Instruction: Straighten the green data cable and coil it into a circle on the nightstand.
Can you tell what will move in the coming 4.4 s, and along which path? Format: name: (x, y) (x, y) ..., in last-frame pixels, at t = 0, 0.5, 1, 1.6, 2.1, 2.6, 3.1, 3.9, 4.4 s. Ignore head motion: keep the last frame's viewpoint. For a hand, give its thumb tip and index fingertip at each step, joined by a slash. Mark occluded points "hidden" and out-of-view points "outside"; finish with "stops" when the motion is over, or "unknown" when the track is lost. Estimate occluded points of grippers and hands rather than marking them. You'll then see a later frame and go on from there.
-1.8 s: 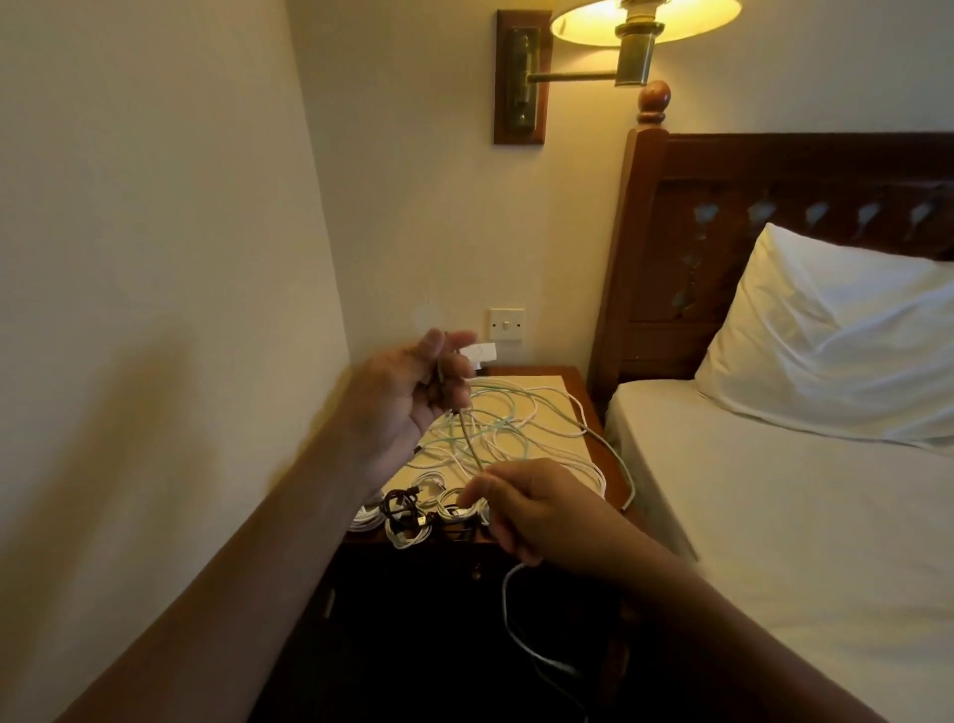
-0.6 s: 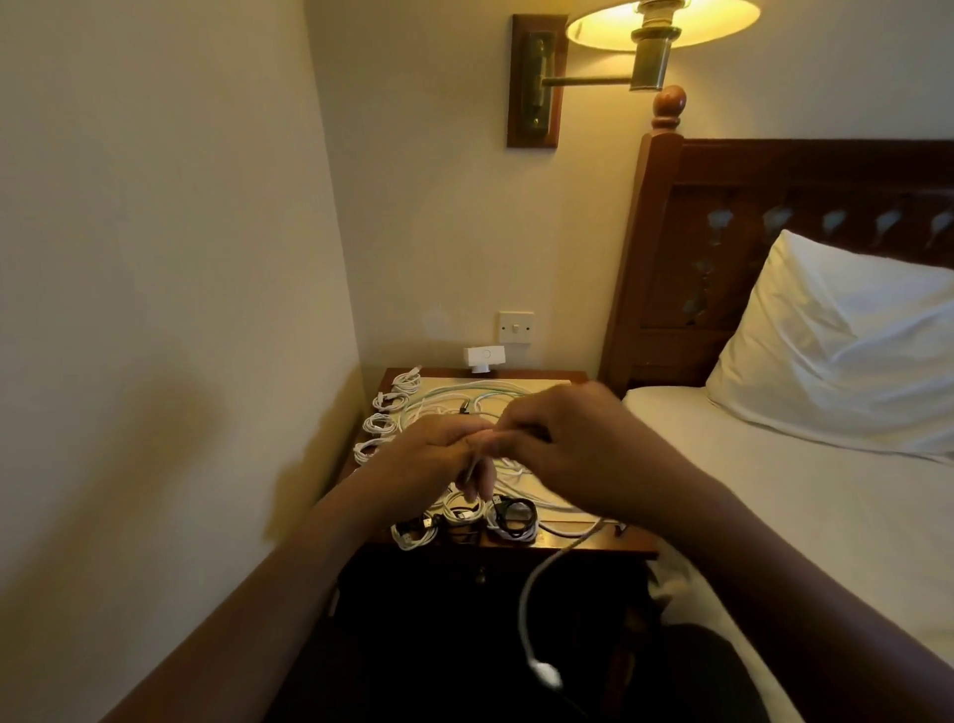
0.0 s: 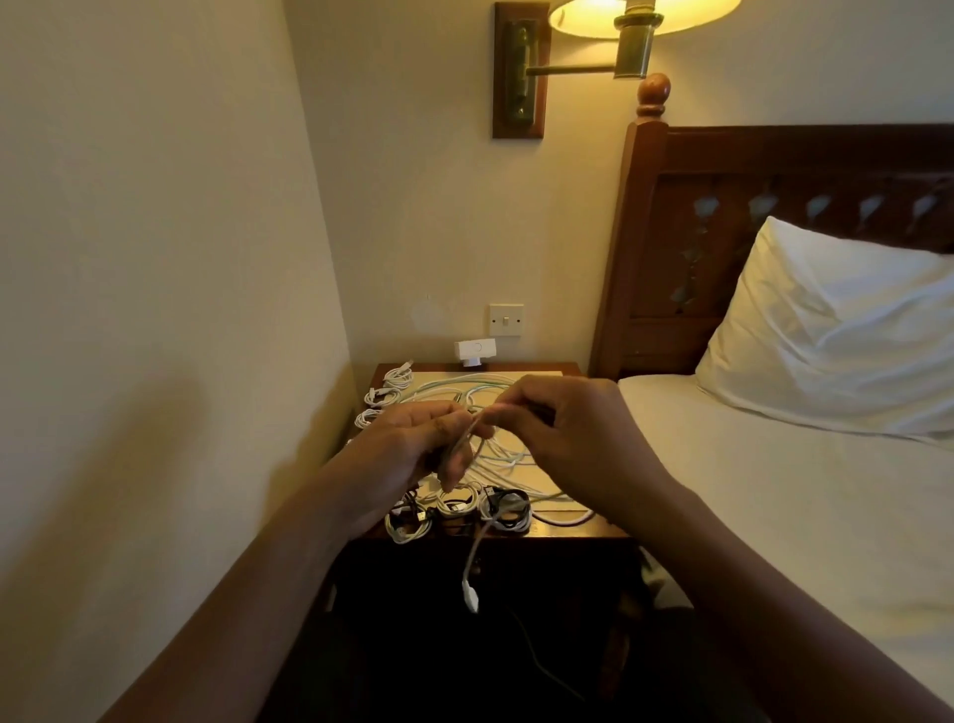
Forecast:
pale olive data cable: (465, 435) (450, 384) (454, 450) (399, 430) (427, 388) (483, 478) (495, 498) (499, 536) (479, 553)
left hand: (463, 414)/(489, 442) (442, 338)/(466, 333) (454, 467)/(446, 482) (402, 407)/(409, 441) (435, 391)/(448, 376) (474, 460)/(480, 479) (478, 470)/(491, 499) (487, 523)/(495, 533) (473, 546)/(474, 521)
right hand: (489, 412)/(488, 418) (474, 472)/(462, 481) (554, 403)/(544, 409) (552, 416)/(528, 411) (443, 468)/(443, 472) (492, 433)/(475, 423) (504, 474)/(478, 473) (510, 536)/(490, 495) (500, 532)/(497, 523)

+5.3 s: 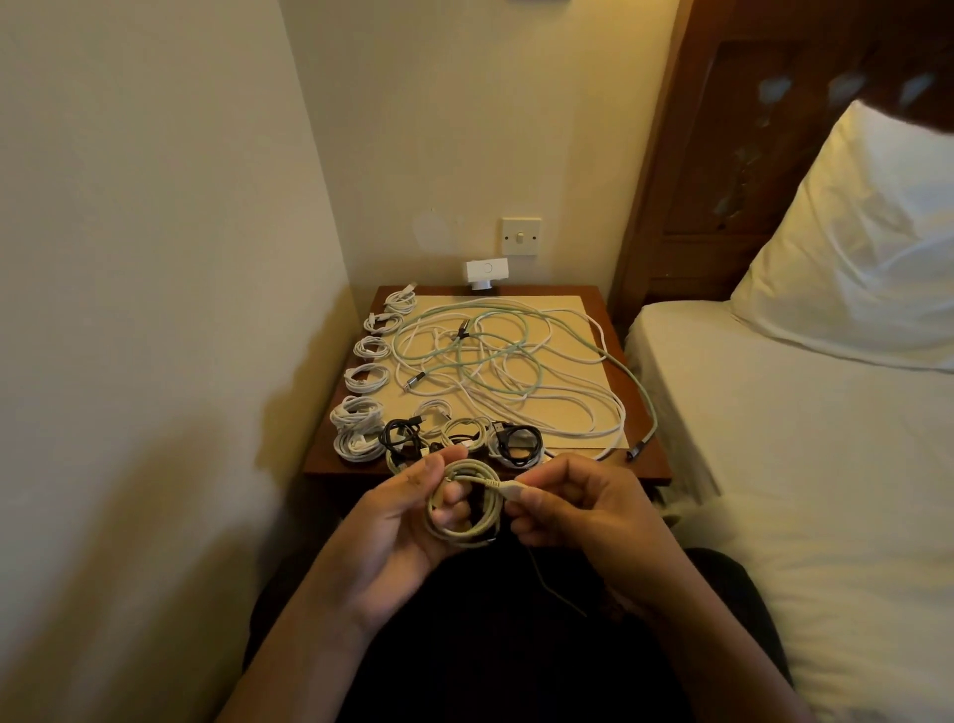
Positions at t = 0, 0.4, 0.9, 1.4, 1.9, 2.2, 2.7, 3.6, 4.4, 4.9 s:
pale olive data cable: (465, 502) (480, 513) (493, 512) (501, 518) (494, 514) (502, 502) (492, 496) (495, 470) (410, 403) (410, 408)
left hand: (446, 463)/(474, 452) (463, 468)/(492, 464) (497, 507)/(496, 483) (482, 508)/(502, 480) (475, 515)/(497, 477) (488, 512)/(495, 465) (479, 507)/(478, 464) (474, 469)/(479, 445) (407, 391)/(415, 385) (400, 358)/(405, 356)
right hand: (522, 496)/(515, 488) (525, 501)/(507, 491) (535, 507)/(512, 500) (534, 504)/(530, 500) (544, 510)/(533, 478) (544, 487)/(523, 472) (544, 469)/(521, 458) (524, 465)/(512, 447) (561, 364)/(556, 357) (480, 319)/(483, 322)

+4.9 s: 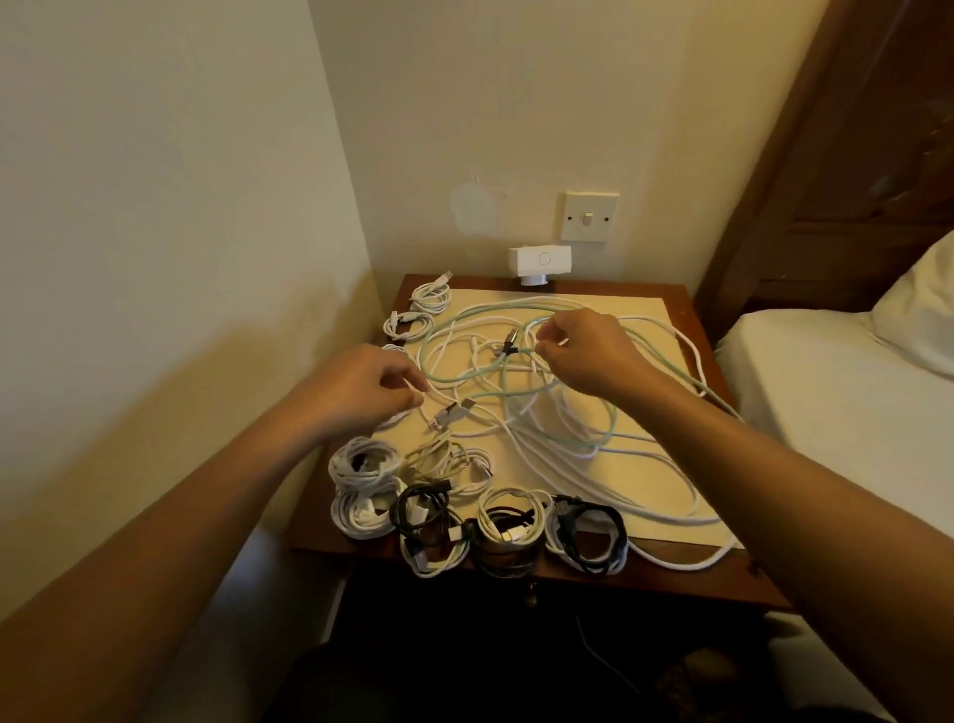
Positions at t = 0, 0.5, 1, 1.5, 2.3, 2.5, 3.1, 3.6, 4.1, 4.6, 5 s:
green data cable: (641, 343) (640, 333) (712, 257) (868, 225) (803, 487) outside (680, 554) (537, 466) (558, 529) (500, 519) (518, 548)
left hand: (425, 395)/(432, 391) (375, 379)/(386, 375) (458, 157)/(471, 121) unknown
right hand: (538, 339)/(540, 340) (512, 316)/(523, 327) outside unknown

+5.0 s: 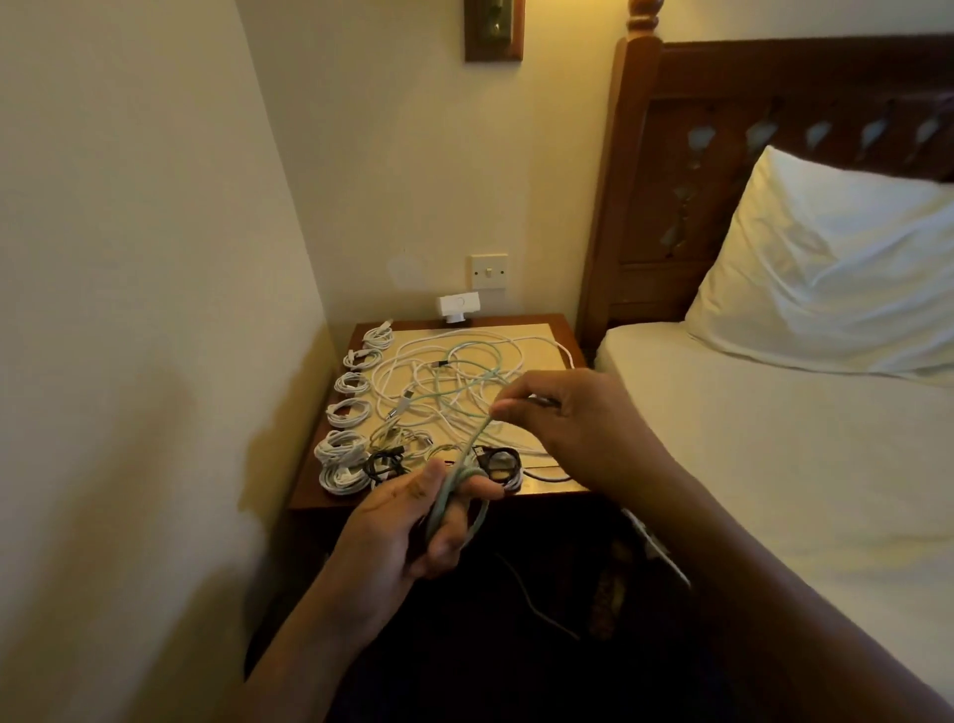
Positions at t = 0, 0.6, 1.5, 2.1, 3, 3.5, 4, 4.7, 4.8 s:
green data cable: (456, 492) (474, 496) (367, 417) (482, 469) (493, 514) (469, 521) (481, 521) (453, 490) (472, 490)
left hand: (444, 462)/(501, 495) (472, 469)/(483, 517) (321, 386)/(329, 401) (457, 418)/(492, 445) (469, 475)/(479, 502) (452, 471)/(474, 497) (461, 490)/(473, 489) (436, 461)/(457, 466) (454, 461)/(474, 471)
right hand: (495, 403)/(491, 408) (501, 458)/(498, 473) (598, 497)/(578, 511) (500, 463)/(479, 447) (518, 460)/(505, 446) (493, 496)/(488, 488) (472, 532)/(451, 520) (544, 516)/(527, 496) (524, 519)/(512, 497)

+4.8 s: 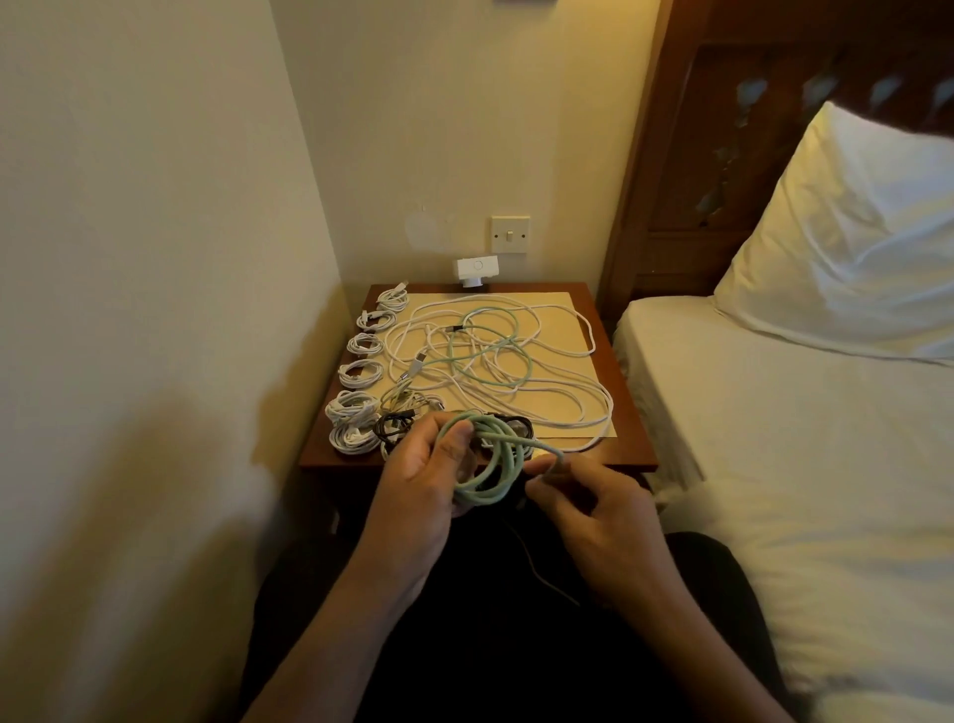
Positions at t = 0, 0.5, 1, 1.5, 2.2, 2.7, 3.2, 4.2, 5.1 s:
green data cable: (483, 456) (502, 458) (494, 458) (500, 513) (478, 522) (494, 518) (509, 518) (516, 507) (439, 401)
left hand: (466, 425)/(486, 437) (473, 441)/(507, 432) (503, 464)/(509, 436) (514, 522)/(525, 474) (480, 529)/(515, 507) (504, 493)/(500, 481) (499, 499)/(504, 435) (489, 484)/(507, 479) (422, 411)/(417, 392)
right hand: (536, 488)/(524, 466) (521, 475)/(490, 466) (544, 468)/(535, 464) (506, 469)/(506, 432) (543, 457)/(544, 448) (523, 479)/(509, 429) (521, 508)/(524, 471) (531, 488)/(505, 450) (451, 398)/(434, 378)

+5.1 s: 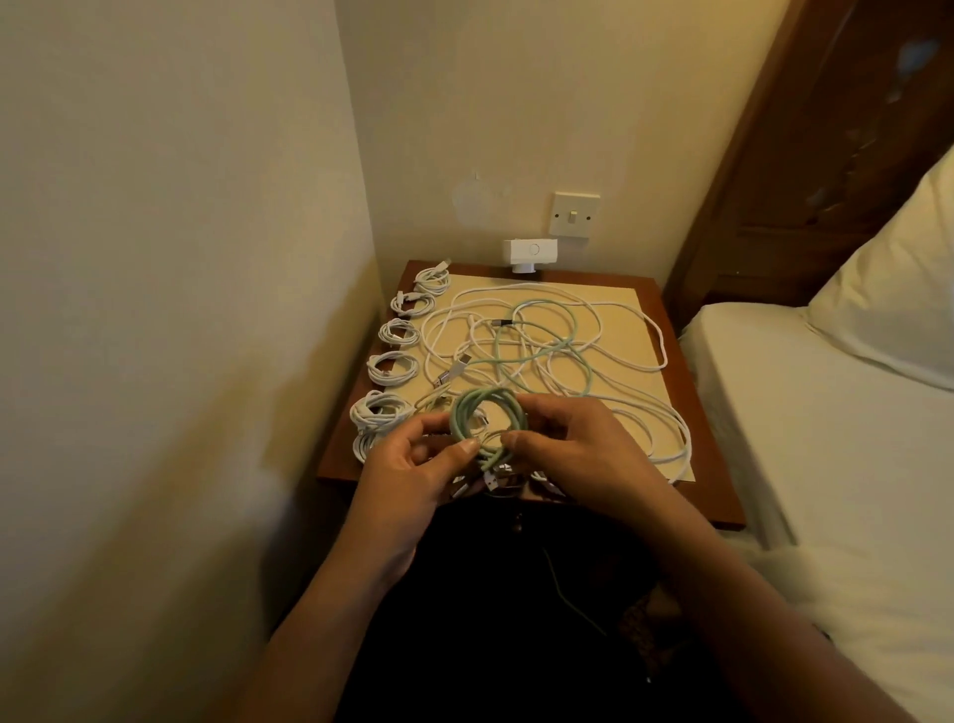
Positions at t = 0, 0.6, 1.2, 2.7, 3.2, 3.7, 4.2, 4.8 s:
green data cable: (537, 346) (537, 346) (545, 339) (699, 539) (750, 289) (730, 459) (714, 359) (685, 419)
left hand: (472, 444)/(466, 417) (421, 391)/(428, 379) (417, 333)/(429, 324) (746, 218)/(705, 300) (484, 233)/(479, 261) (533, 304)/(519, 360) (587, 323)/(566, 399) (628, 346)/(642, 401)
right hand: (510, 433)/(489, 403) (503, 362)/(511, 358) (573, 249)/(569, 245) (860, 420)/(800, 306) (846, 309)/(827, 342) (885, 494)/(866, 469) (786, 357)/(770, 384) (727, 495)/(718, 385)

